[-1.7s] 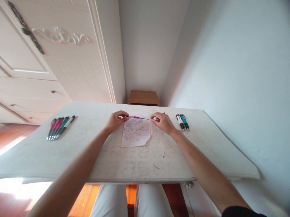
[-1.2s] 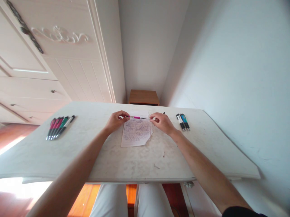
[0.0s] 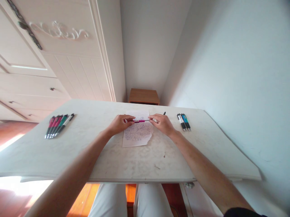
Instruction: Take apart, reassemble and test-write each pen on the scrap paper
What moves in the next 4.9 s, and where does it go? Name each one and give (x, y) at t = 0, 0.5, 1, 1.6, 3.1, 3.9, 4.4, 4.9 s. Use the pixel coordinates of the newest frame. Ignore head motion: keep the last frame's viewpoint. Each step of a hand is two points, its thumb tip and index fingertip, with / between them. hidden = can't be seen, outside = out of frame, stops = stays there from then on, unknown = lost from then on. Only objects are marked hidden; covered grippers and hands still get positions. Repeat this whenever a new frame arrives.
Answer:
pink retractable pen: (139, 122) (138, 120) (136, 117) (135, 117) (139, 118) (138, 118) (140, 116) (140, 116)
black pen grip section: (164, 113) (164, 113) (164, 114) (158, 112) (147, 116) stops
left hand: (135, 122)/(136, 119) (133, 121)/(135, 120) (132, 119)/(134, 118) (130, 118)/(132, 117) (134, 119)/(135, 117) (135, 118)/(135, 117) (131, 112)/(129, 122) (133, 113)/(133, 111)
right hand: (150, 120)/(146, 119) (150, 120)/(148, 116) (166, 107)/(165, 105) (160, 112)/(160, 111) (150, 116)/(151, 116) (149, 117)/(149, 120) stops

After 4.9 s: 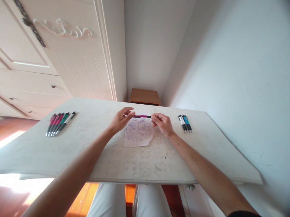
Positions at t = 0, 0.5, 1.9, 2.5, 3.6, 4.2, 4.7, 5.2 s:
left hand: (135, 113)/(134, 110) (136, 113)/(135, 114) (136, 113)/(135, 114) (136, 115)/(136, 112) (137, 116)/(135, 109) (138, 119)/(136, 113) (137, 117)/(137, 118) (136, 117)/(137, 116)

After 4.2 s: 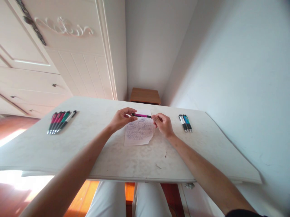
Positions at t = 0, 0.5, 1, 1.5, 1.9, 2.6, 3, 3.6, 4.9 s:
silver pen tip cone: hidden hidden hidden hidden (160, 115) (154, 116) (153, 115) (152, 116) hidden
left hand: (138, 117)/(136, 112) (138, 116)/(137, 117) (137, 116)/(137, 115) (134, 114)/(134, 113) (133, 114)/(133, 113) (133, 113)/(133, 113) (134, 113)/(133, 113) (137, 117)/(135, 114) (137, 114)/(137, 112)
right hand: (152, 116)/(154, 122) (151, 116)/(153, 121) (152, 115)/(153, 121) (161, 109)/(155, 114) (161, 116)/(158, 111) (155, 116)/(154, 115) (153, 115)/(153, 115) (153, 116)/(152, 116) (155, 114)/(155, 114)

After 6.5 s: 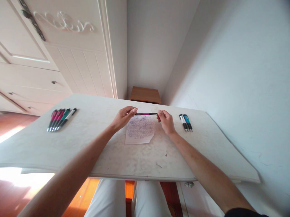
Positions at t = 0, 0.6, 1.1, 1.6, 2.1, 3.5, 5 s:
pink retractable pen: (145, 114) (145, 114) (145, 114) (145, 112) (144, 114) (145, 131) (152, 120)
black pen grip section: (153, 113) (153, 113) (153, 114) (153, 114) (152, 114) (147, 139) (150, 128)
silver pen tip cone: hidden hidden hidden hidden hidden (150, 146) (149, 135)
left hand: (137, 110)/(138, 111) (139, 113)/(138, 112) (139, 116)/(138, 114) (137, 115)/(135, 113) (138, 113)/(138, 115) (143, 118)/(144, 120) (141, 114)/(140, 116)
right hand: (159, 110)/(158, 117) (159, 109)/(158, 117) (159, 110)/(158, 117) (158, 110)/(158, 119) (158, 111)/(158, 119) (145, 131)/(141, 114) (152, 119)/(155, 107)

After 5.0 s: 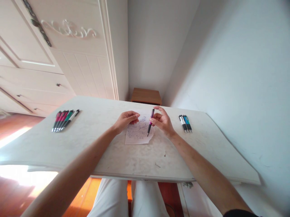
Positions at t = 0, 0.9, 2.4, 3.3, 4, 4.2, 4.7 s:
silver pen tip cone: (148, 135) (148, 136) (148, 139) (149, 136) (150, 134) (150, 135) (145, 129)
left hand: (140, 115)/(139, 117) (141, 116)/(141, 118) (142, 117)/(141, 119) (143, 119)/(142, 120) (143, 119)/(142, 121) (143, 119)/(141, 120) (142, 122)/(140, 121)
right hand: (151, 120)/(154, 109) (151, 121)/(153, 108) (150, 123)/(152, 111) (152, 119)/(151, 113) (152, 118)/(152, 110) (153, 118)/(153, 107) (155, 116)/(158, 120)

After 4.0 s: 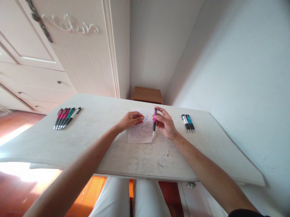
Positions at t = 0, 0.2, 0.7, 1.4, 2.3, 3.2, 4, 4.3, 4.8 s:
pink retractable pen: (155, 120) (155, 120) (158, 119) (156, 131) stops
black pen grip section: (154, 127) (154, 127) (153, 123) (146, 134) hidden hidden hidden hidden hidden
silver pen tip cone: (153, 133) (153, 134) (148, 128) (141, 135) hidden hidden hidden hidden hidden
left hand: (146, 118)/(144, 119) (146, 117)/(144, 119) (145, 121)/(143, 120) (143, 128)/(142, 122) (145, 132)/(143, 120) stops
right hand: (156, 117)/(155, 108) (156, 117)/(156, 106) (158, 115)/(162, 119) (144, 136)/(144, 134) (146, 137)/(147, 137) stops

